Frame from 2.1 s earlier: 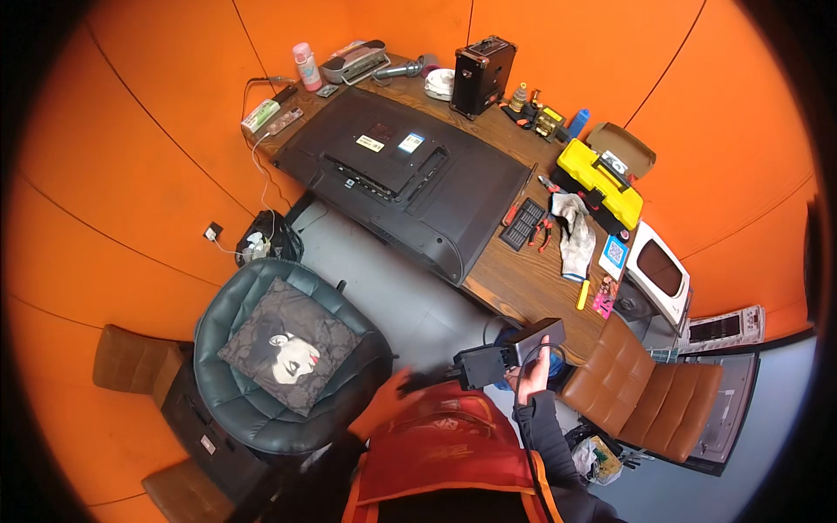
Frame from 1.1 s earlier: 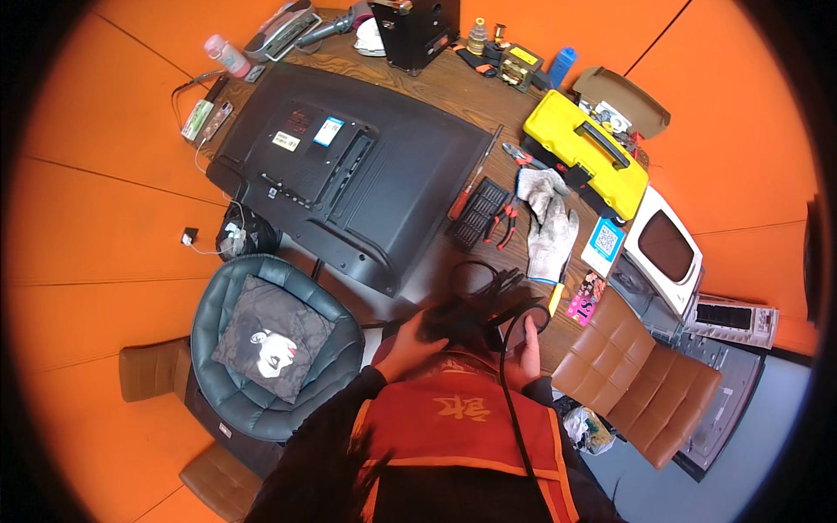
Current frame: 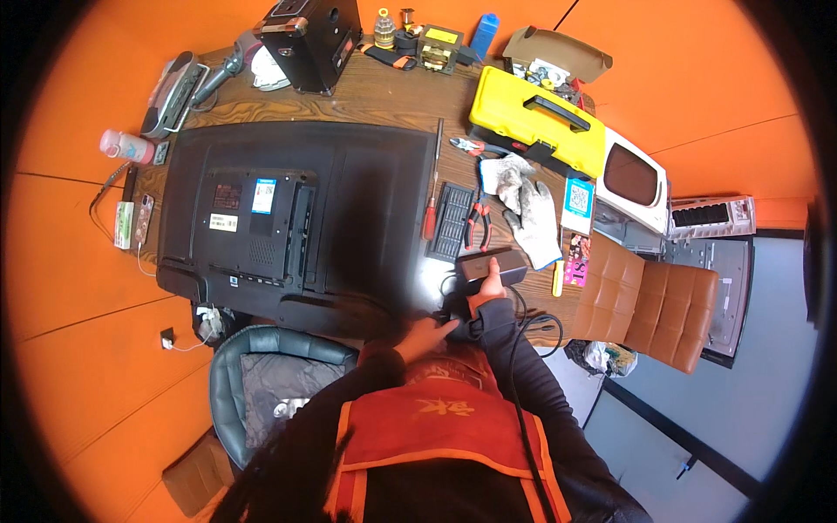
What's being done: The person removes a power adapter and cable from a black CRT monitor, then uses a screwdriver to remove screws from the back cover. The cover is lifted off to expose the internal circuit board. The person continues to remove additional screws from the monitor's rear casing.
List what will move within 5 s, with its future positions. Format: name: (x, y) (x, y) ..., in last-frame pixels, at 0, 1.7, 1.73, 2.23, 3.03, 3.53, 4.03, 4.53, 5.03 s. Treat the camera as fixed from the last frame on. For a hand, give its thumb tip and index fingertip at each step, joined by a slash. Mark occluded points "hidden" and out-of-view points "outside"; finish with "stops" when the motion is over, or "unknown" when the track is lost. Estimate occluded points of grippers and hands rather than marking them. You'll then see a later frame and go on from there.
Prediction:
black box with cables: (462, 314) (486, 320) (486, 320) (486, 325) (475, 323) stops
dark green padded swivel chair: (275, 392) (285, 412) (282, 409) (238, 365) (242, 383) hidden hidden hidden (360, 358)
left hand: (456, 323)/(444, 340) (375, 447)/(376, 441) (368, 447)/(370, 441) (249, 371)/(253, 370) (238, 363)/(233, 360) (211, 333)/(205, 328) (225, 269)/(221, 263) (225, 250)/(222, 244) (216, 284)/(213, 274)
right hand: (494, 258)/(478, 268) (509, 370)/(507, 365) (506, 370)/(504, 364) (491, 322)/(494, 318) (380, 395)/(398, 388) (396, 367)/(414, 367) (372, 388)/(388, 392) (377, 374)/(391, 375) (379, 328)/(391, 323)

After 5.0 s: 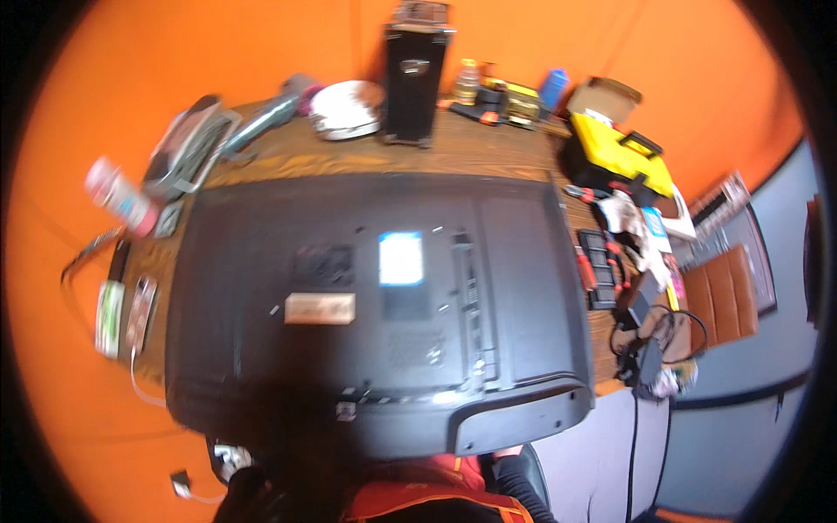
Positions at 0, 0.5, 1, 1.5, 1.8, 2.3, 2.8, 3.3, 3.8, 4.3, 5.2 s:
black box with cables: (643, 362) (643, 362) (643, 362) (643, 362) (643, 362) (643, 362) (643, 362) (643, 362) (645, 346) stops
left hand: (261, 418)/(252, 405) (491, 462)/(514, 442) outside/(516, 513) (344, 396)/(340, 386) (326, 388)/(321, 381) (347, 444)/(344, 436) (335, 456)/(334, 446) (306, 465)/(304, 454) (278, 410)/(270, 391) (289, 405)/(282, 384) (308, 428)/(312, 411)
right hand: (487, 433)/(494, 424) (424, 392)/(426, 372) (377, 430)/(371, 415) (305, 487)/(277, 477) outside unknown

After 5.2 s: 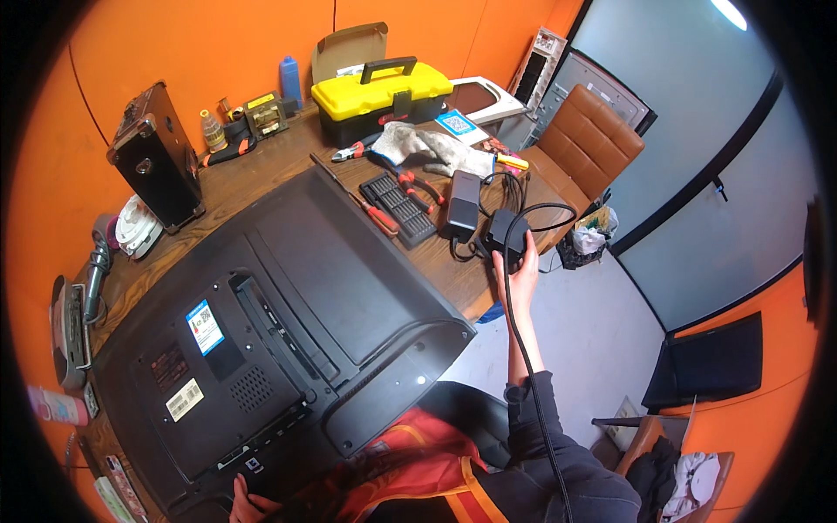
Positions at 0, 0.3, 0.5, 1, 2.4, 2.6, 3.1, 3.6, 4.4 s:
yellow-handled screwdriver: (513, 162) (513, 162) (513, 162) (512, 161) (530, 394) (497, 434) (578, 353) (521, 250) (532, 271)
left hand: (250, 493)/(238, 479) (246, 491)/(232, 477) (245, 488)/(228, 474) (259, 505)/(236, 487) (286, 492)/(272, 476) (315, 484)/(307, 472) (322, 476)/(311, 459) (339, 430)/(345, 415) (453, 240)/(445, 224)
right hand: (497, 253)/(529, 230) (520, 273)/(530, 260) (576, 249)/(578, 242) (515, 164)/(515, 149) (524, 399)/(527, 386) (482, 436)/(490, 419) (564, 335)/(565, 330) (481, 250)/(533, 232) (549, 250)/(542, 229)

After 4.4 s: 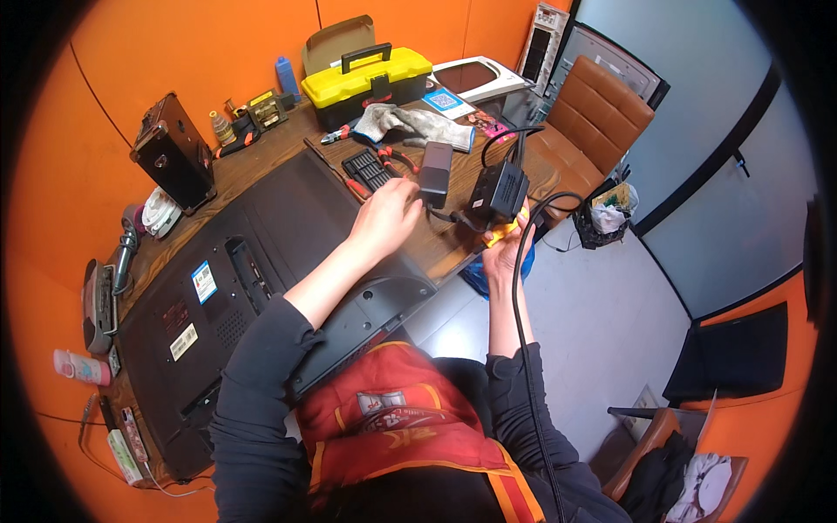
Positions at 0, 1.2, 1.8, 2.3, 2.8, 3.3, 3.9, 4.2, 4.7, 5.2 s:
grey power bank with display: (435, 173) (435, 173) (435, 173) (435, 173) (435, 173) (438, 160) (547, 155) (537, 141) (516, 109) (437, 179)
black box with cables: (498, 194) (470, 209) (450, 192) (389, 168) (375, 178) (392, 211) (450, 238) (512, 270) (463, 290) (492, 279)
yellow-handled screwdriver: (501, 233) (509, 218) (535, 224) (604, 358) (575, 236) (436, 166) (545, 182) (545, 164) (510, 173) (448, 172)
left hand: (417, 204)/(413, 190) (476, 215)/(441, 157) (447, 189)/(456, 193) (371, 154)/(394, 159) (357, 163)/(384, 178) (381, 194)/(398, 218) (451, 232)/(443, 236) (510, 275)/(486, 248) (457, 282)/(466, 265) (492, 270)/(484, 281)
right hand: (522, 213)/(518, 193) (497, 224)/(492, 213) (527, 228)/(512, 215) (599, 370)/(593, 366) (561, 241)/(545, 242) (420, 182)/(448, 146) (556, 150)/(554, 154) (557, 138)/(539, 139) (544, 117)/(506, 115) (446, 200)/(452, 153)

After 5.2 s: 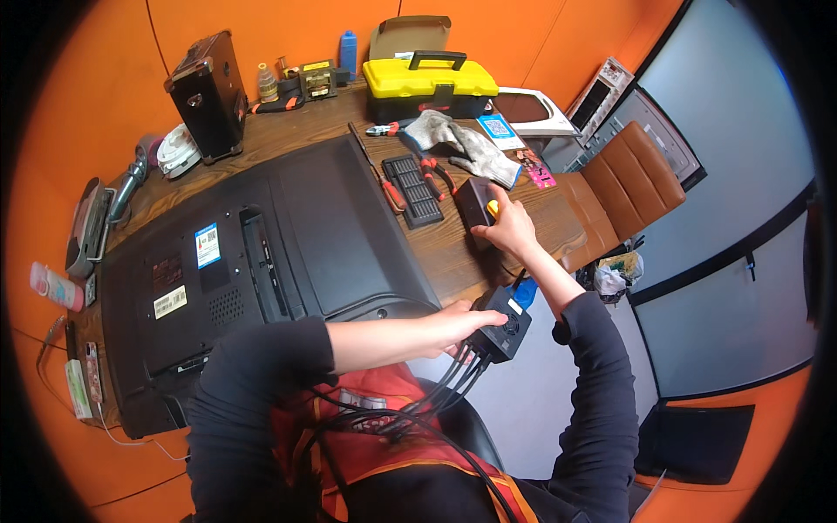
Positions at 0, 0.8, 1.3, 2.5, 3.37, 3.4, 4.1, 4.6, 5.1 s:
grey power bank with display: (477, 209) (483, 211) (483, 211) (614, 202) (574, 289) (579, 288) (566, 353) (516, 325) (504, 270)
black box with cables: (501, 323) (509, 329) (505, 334) (517, 347) (520, 256) (515, 259) (515, 209) (503, 176) (505, 160)
yellow-handled screwdriver: (493, 208) (527, 141) (446, 205) (464, 218) stops
left hand: (508, 317)/(493, 323) (511, 318)/(508, 335) (506, 319)/(511, 340) (520, 357)/(500, 325) (479, 274)/(512, 295) (474, 276)/(508, 298) (487, 219)/(507, 222) (483, 179)/(491, 180) (512, 161)/(523, 143)
right hand: (476, 230)/(495, 184) (514, 143)/(515, 143) (451, 233)/(445, 227) (650, 182)/(630, 179) (572, 311)/(554, 289) (576, 312)/(559, 290) (567, 370)/(552, 352) (526, 350)/(502, 344) (505, 299)/(485, 295)

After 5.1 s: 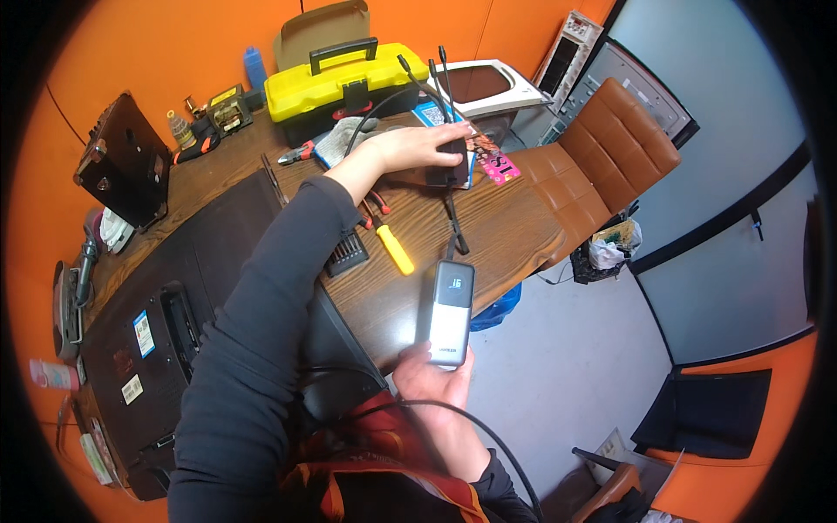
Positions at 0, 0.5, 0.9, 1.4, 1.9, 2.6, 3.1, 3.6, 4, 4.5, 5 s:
grey power bank with display: (449, 314) (437, 298) (440, 286) (439, 279) (439, 279) (439, 279) (439, 279) (439, 279) (439, 279) (439, 279) hidden
black box with cables: (446, 160) (457, 163) (450, 161) (449, 161) (458, 163) (473, 179) (472, 181) (474, 165) (482, 173) (482, 176) (481, 180)
dirty white work glove: (416, 175) (416, 175) (416, 175) (416, 175) (487, 170) (595, 108) (545, 158) (477, 219) (483, 223) (434, 199) (380, 205)
dirty white work glove: (344, 140) (344, 140) (344, 140) (344, 140) (344, 140) (344, 140) (411, 156) (372, 136) (297, 128) (255, 84) (262, 180)
left hand: (455, 160)/(468, 132) (445, 157)/(465, 147) (411, 158)/(440, 148) (399, 175)/(412, 145) (451, 193)/(449, 139) (465, 212)/(468, 156) (380, 147)/(379, 142) (342, 107)/(339, 102) (277, 106)/(267, 102) (238, 49)/(226, 51) (269, 153)/(263, 144)
right hand: (464, 336)/(433, 341) (448, 327)/(413, 328) (453, 312)/(416, 310) (483, 322)/(446, 323) (485, 175)/(491, 174) (666, 163)/(659, 160) (608, 143)/(605, 137) (462, 183)/(492, 139) (466, 176)/(504, 154) (424, 130)/(435, 121) (358, 191)/(362, 177)

